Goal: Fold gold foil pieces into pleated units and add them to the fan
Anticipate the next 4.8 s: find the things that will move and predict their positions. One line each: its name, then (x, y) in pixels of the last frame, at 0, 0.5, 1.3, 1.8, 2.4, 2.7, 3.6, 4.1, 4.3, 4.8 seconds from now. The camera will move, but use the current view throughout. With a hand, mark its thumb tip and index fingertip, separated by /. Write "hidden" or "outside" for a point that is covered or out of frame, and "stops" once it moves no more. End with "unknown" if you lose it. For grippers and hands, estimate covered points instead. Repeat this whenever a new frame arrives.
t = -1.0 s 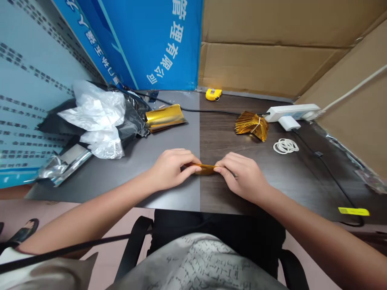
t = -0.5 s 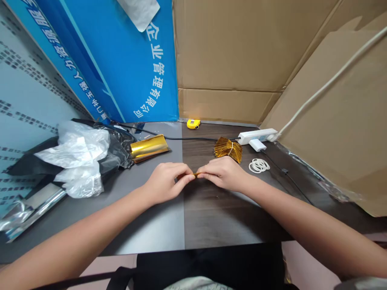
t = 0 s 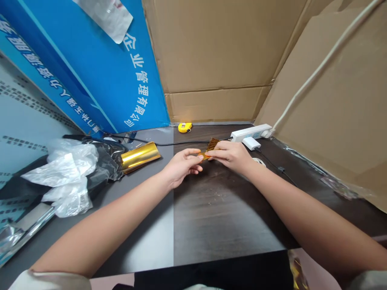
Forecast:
pleated gold foil strip: (205, 156) (211, 149) hidden hidden hidden hidden hidden hidden hidden hidden
banded fan of pleated gold foil: (213, 145) (222, 151) (215, 150) (215, 151) (216, 154) (215, 154) (214, 154) stops
left hand: (204, 157)/(202, 155) (217, 152)/(211, 153) (212, 165)/(213, 163) (209, 160)/(207, 159) (209, 158)/(205, 157) (209, 157)/(206, 156) (206, 158)/(205, 155) (205, 158)/(206, 152) (205, 158)/(206, 152) (209, 158)/(207, 150)
right hand: (210, 156)/(205, 154) (218, 149)/(214, 144) (219, 156)/(213, 145) (219, 157)/(213, 155) (217, 160)/(209, 155) (216, 160)/(208, 155) (213, 160)/(208, 154) (216, 162)/(208, 155) (215, 161)/(207, 155) (214, 159)/(204, 152)

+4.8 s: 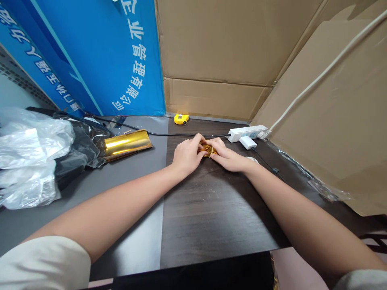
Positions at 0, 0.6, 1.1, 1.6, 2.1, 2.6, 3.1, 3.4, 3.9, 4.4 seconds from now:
banded fan of pleated gold foil: (209, 150) (212, 150) (212, 150) (212, 151) (214, 151) (215, 155) (216, 155) (216, 155) (216, 156) (215, 152)
left hand: (205, 152)/(204, 144) (208, 152)/(204, 147) (206, 152)/(203, 152) (208, 152)/(205, 152) (210, 150)/(209, 151) (210, 150)/(210, 151) (206, 149)/(208, 150) (207, 149)/(209, 151) (209, 150)/(209, 150) (209, 151)/(210, 147)
right hand: (210, 154)/(200, 147) (212, 153)/(202, 137) (214, 153)/(203, 138) (212, 151)/(203, 140) (212, 152)/(210, 146) (221, 150)/(214, 149) (218, 145)/(216, 148) (216, 145)/(216, 147) (217, 144)/(216, 146) (210, 162)/(216, 150)

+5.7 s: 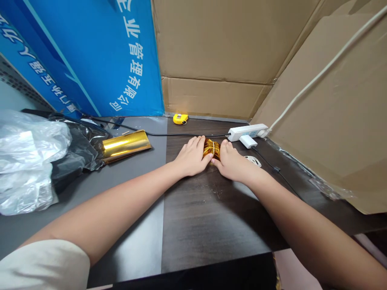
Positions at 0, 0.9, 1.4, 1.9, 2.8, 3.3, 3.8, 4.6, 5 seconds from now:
right hand: (212, 158)/(222, 141) (209, 157)/(215, 140) (208, 157)/(212, 138) (207, 158)/(210, 138) (211, 158)/(218, 141) (209, 158)/(217, 141) (212, 154)/(217, 139) (211, 156)/(211, 138) (212, 157)/(210, 144)

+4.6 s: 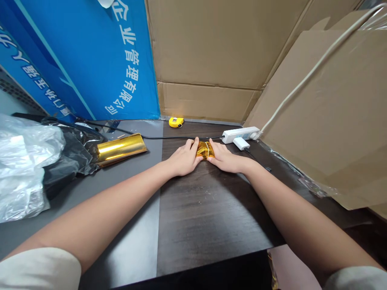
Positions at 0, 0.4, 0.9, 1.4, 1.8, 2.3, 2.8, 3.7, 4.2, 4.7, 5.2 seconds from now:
banded fan of pleated gold foil: (205, 150) (207, 150) (207, 152) (208, 154) (212, 144) (206, 148) (204, 148) (202, 150) (202, 147) (205, 145) (215, 150)
left hand: (202, 156)/(199, 139) (201, 157)/(199, 139) (202, 157)/(200, 150) (205, 161)/(202, 155) (206, 149)/(200, 131) (205, 149)/(201, 151) (201, 146)/(198, 149) (201, 148)/(201, 151) (199, 145)/(199, 148) (199, 145)/(198, 147) (195, 143)/(196, 145)
right hand: (206, 158)/(206, 141) (207, 160)/(205, 147) (206, 159)/(208, 153) (206, 163)/(204, 153) (210, 147)/(210, 131) (206, 144)/(208, 135) (204, 146)/(211, 141) (204, 148)/(206, 144) (205, 145)/(206, 140) (209, 142)/(212, 137) (214, 156)/(213, 140)

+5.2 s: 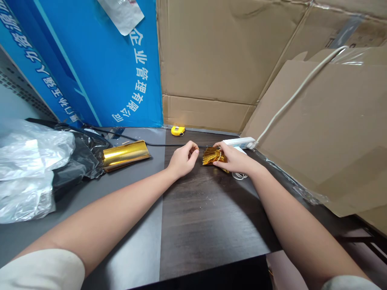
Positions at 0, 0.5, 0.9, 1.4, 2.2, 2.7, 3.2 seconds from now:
gold foil sheet with white back: (126, 155) (126, 155) (126, 155) (126, 155) (133, 149) (130, 150) (153, 167)
left hand: (197, 151)/(197, 152) (198, 152)/(198, 154) (199, 153)/(199, 155) (199, 155)/(200, 157) (137, 159)/(134, 161) (128, 150)/(130, 151) (143, 149)/(142, 151)
right hand: (214, 163)/(213, 148) (207, 164)/(211, 148) (206, 156)/(211, 148) (205, 156)/(208, 152) (210, 162)/(213, 146) (204, 156)/(210, 141) (165, 173)/(168, 164)

